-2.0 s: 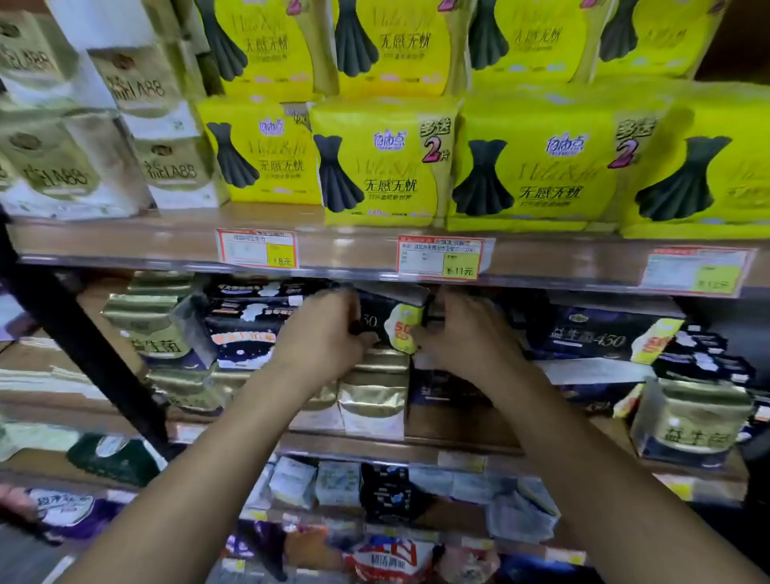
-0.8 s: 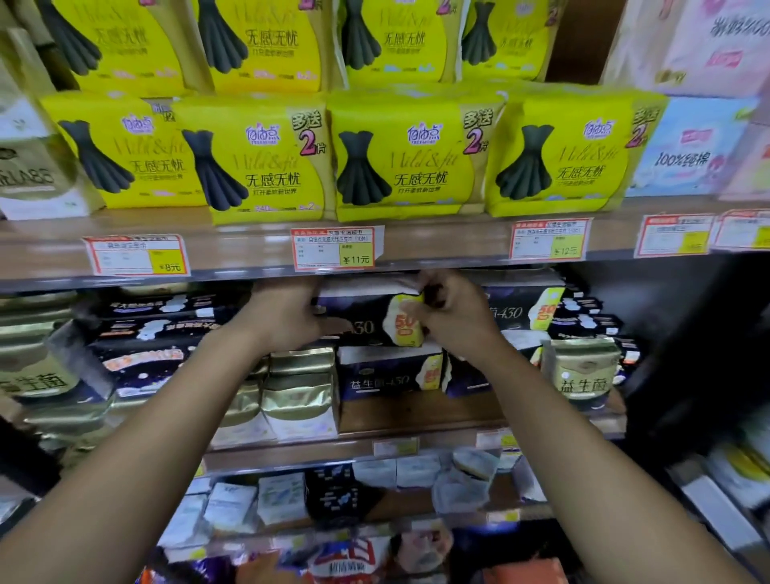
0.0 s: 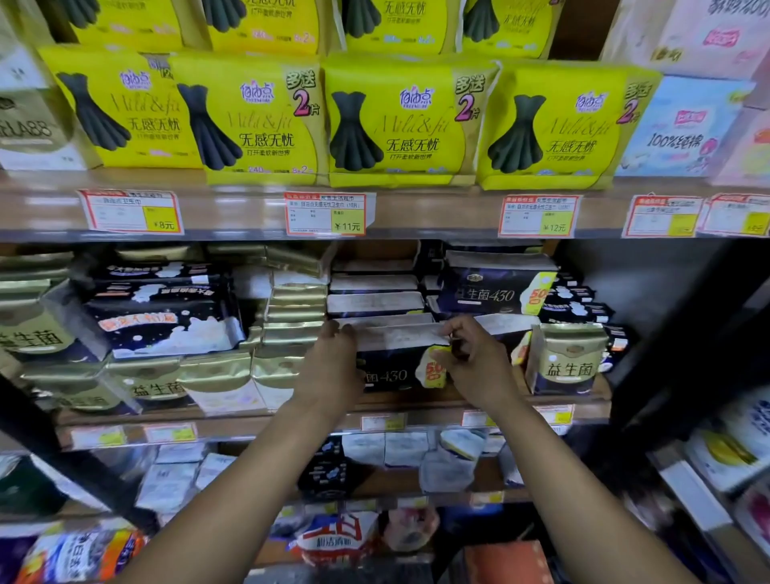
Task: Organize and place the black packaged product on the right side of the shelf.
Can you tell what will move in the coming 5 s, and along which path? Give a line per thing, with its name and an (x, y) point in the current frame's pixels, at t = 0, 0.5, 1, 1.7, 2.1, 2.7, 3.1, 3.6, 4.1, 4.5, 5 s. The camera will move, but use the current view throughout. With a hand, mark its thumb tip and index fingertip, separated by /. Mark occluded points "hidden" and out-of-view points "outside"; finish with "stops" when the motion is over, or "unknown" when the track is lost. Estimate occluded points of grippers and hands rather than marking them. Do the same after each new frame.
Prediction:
navy 430 sanitary pad pack: (397, 355) (396, 369) (390, 368) (374, 366) stops
black pad packs with orange lettering: (165, 315) (165, 315) (165, 315) (170, 313) (165, 311) (173, 302) (187, 300) (287, 308) (451, 334) (547, 347) (623, 281)
left hand: (353, 371)/(355, 337) (349, 385)/(349, 354) (350, 383)/(350, 353) (196, 347)/(189, 314) (135, 337)/(87, 303) (170, 320)/(106, 270) (200, 311)/(160, 267) (302, 337)/(266, 284) (463, 384)/(433, 295) (559, 390)/(527, 305) (646, 302)/(579, 242)
right hand: (433, 351)/(441, 336) (432, 362)/(430, 346) (431, 369)/(420, 349) (255, 318)/(257, 297) (172, 307)/(215, 253) (178, 318)/(198, 261) (168, 270)/(227, 257) (298, 289)/(335, 268) (475, 323)/(499, 304) (561, 365)/(583, 314) (648, 270)/(680, 248)

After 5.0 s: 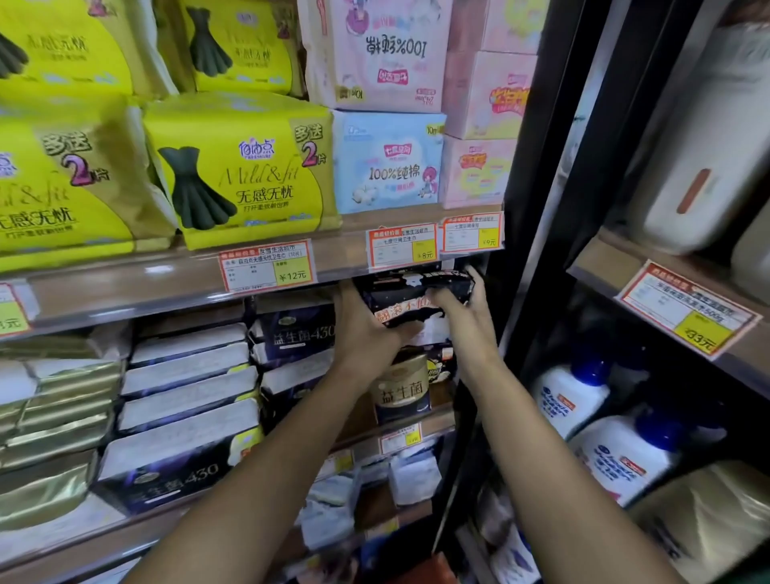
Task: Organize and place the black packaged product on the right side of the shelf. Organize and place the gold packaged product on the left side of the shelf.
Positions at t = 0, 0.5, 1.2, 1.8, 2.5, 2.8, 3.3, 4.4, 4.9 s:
gold sanitary pad pack: (401, 388) (401, 388) (401, 388) (401, 388) (392, 386) (397, 379) (388, 379) outside outside
left hand: (430, 322)/(372, 270) (430, 313)/(395, 276) (412, 339)/(372, 301) (396, 345)/(373, 320) (388, 339)/(379, 347) (392, 365)/(385, 364) (366, 383)/(373, 352) outside outside
right hand: (426, 290)/(458, 262) (412, 293)/(468, 267) (410, 333)/(436, 314) (409, 345)/(422, 326) (400, 379)/(412, 340) (406, 380)/(417, 338) (405, 383)/(409, 342) outside outside

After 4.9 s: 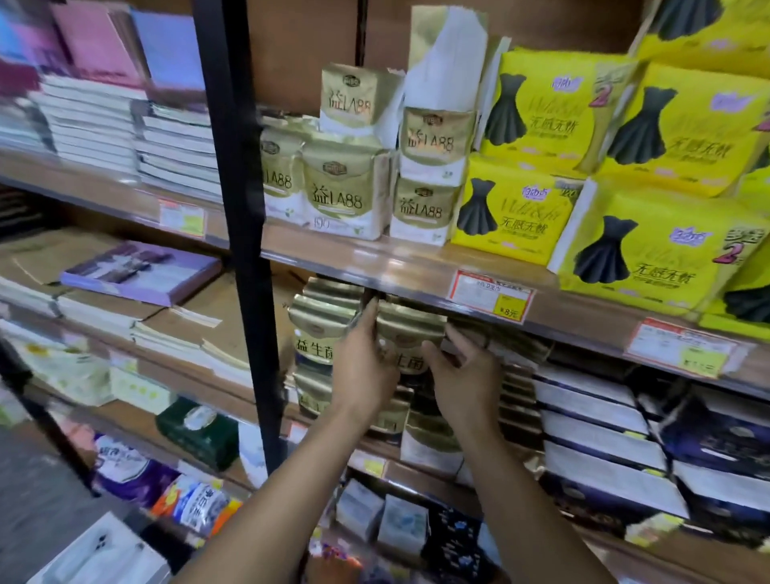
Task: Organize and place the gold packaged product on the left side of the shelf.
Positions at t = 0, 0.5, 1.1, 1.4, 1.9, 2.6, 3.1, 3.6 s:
left hand: (383, 346)/(382, 293) (385, 340)/(391, 321) (391, 384)/(402, 314) (400, 389)/(404, 328) (387, 391)/(399, 337) (390, 401)/(397, 349) (389, 395)/(393, 343) (381, 394)/(383, 349)
right hand: (424, 340)/(446, 322) (421, 339)/(423, 321) (431, 359)/(435, 330) (434, 378)/(435, 355) (412, 390)/(417, 355) (421, 389)/(429, 353) (411, 390)/(410, 355) (406, 390)/(413, 356)

